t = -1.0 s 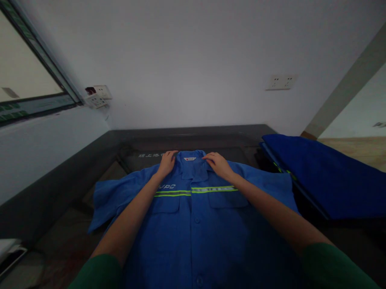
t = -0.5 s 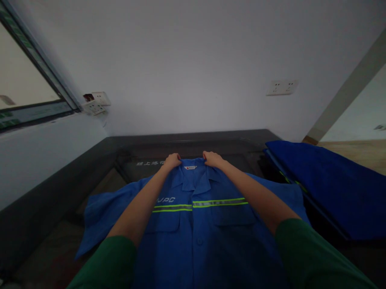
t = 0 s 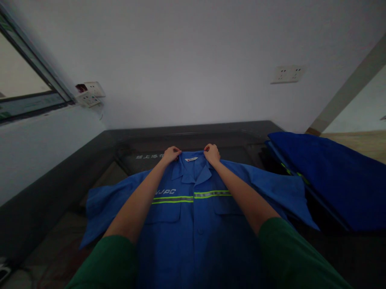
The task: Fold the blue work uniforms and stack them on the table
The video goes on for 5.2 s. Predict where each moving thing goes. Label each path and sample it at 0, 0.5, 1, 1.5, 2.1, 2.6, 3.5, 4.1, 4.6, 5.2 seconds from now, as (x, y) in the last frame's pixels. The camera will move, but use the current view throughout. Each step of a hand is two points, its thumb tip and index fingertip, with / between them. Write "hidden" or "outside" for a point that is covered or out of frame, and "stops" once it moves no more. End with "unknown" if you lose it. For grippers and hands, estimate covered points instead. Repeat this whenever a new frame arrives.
left hand: (179, 153)/(180, 152) (181, 162)/(183, 159) (183, 163)/(182, 154) (183, 161)/(180, 153) (181, 155)/(180, 154) (179, 154)/(179, 153) (179, 154)/(180, 154) (180, 152)/(181, 153) (181, 152)/(182, 153) (201, 165)/(201, 161)
right hand: (208, 151)/(206, 150) (200, 160)/(203, 160) (200, 160)/(202, 161) (207, 151)/(205, 152) (210, 153)/(208, 150) (210, 152)/(207, 150) (208, 152)/(206, 152) (208, 162)/(205, 163) (203, 159)/(203, 160) (209, 151)/(206, 149)

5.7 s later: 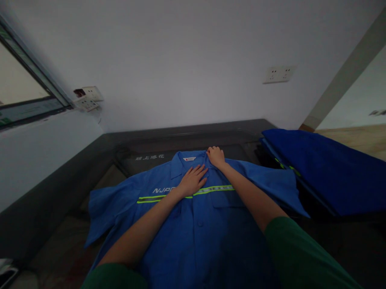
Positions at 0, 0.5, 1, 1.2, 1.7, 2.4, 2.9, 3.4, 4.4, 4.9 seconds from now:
left hand: (206, 178)/(210, 170) (173, 162)/(172, 158) (174, 163)/(173, 159) (174, 163)/(173, 155) (174, 163)/(174, 157) (173, 170)/(172, 162) (168, 167)/(168, 160) unknown
right hand: (207, 152)/(208, 152) (207, 156)/(205, 154) (175, 153)/(176, 150) (177, 153)/(175, 150) (179, 154)/(175, 151) (212, 167)/(210, 160) (207, 164)/(206, 157) (160, 167)/(159, 160) (158, 170)/(159, 163) (158, 170)/(159, 163)

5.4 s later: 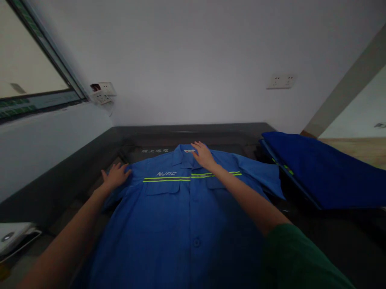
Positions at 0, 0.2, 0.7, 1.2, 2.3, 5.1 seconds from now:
blue work shirt with reflective stripes: (195, 209) (195, 209) (195, 209) (195, 209) (193, 198) (195, 223)
left hand: (135, 167)/(134, 163) (161, 163)/(162, 158) (172, 160)/(172, 154) (171, 159)/(171, 154) (170, 147)/(170, 144) outside
right hand: (192, 152)/(191, 145) (216, 158)/(217, 151) (213, 160)/(215, 153) (214, 159)/(216, 154) (209, 144)/(209, 143) (112, 206)/(110, 195)

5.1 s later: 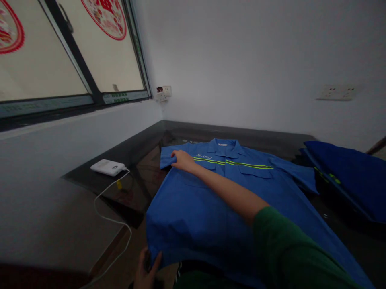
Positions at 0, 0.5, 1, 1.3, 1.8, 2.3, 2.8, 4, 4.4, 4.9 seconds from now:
blue work shirt with reflective stripes: (226, 201) (222, 203) (231, 201) (236, 203) (237, 202) (236, 194) (236, 187) (237, 183) (238, 184) (240, 191)
right hand: (174, 165)/(173, 158) (179, 151)/(178, 151) (216, 143)/(214, 145) (225, 149)/(223, 151) (224, 158)/(221, 156) (229, 161)/(222, 155) (205, 159)/(204, 156) (238, 162)/(236, 155) (234, 151)/(232, 148) (204, 143)/(208, 141)

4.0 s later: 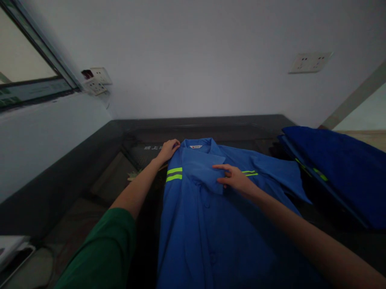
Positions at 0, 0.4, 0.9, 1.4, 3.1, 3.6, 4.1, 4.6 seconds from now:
blue work shirt with reflective stripes: (218, 210) (220, 213) (224, 228) (229, 222) (225, 217) (223, 216) (220, 203) (223, 214)
left hand: (179, 147)/(180, 146) (166, 142)/(168, 139) outside outside outside/(217, 268) outside unknown
right hand: (216, 181)/(212, 166) (209, 162)/(206, 158) (170, 151)/(175, 146) (171, 149)/(177, 147) (166, 160)/(171, 152) (168, 152)/(172, 148) (173, 145)/(170, 143) (178, 142)/(176, 140)

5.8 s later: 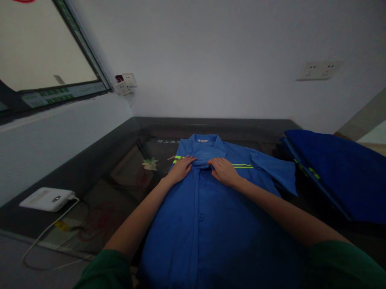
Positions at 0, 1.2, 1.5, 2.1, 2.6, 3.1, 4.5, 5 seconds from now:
left hand: (191, 165)/(196, 159) (193, 171)/(197, 167) (195, 171)/(196, 170) (196, 169)/(197, 170) (198, 170)/(201, 167) (199, 171)/(201, 158) (193, 145)/(190, 140) (193, 145)/(190, 140)
right hand: (213, 169)/(207, 165) (199, 166)/(200, 167) (199, 174)/(198, 169) (203, 177)/(202, 175) (206, 183)/(201, 179) (203, 173)/(201, 172) (194, 178)/(191, 171) (195, 185)/(193, 174)

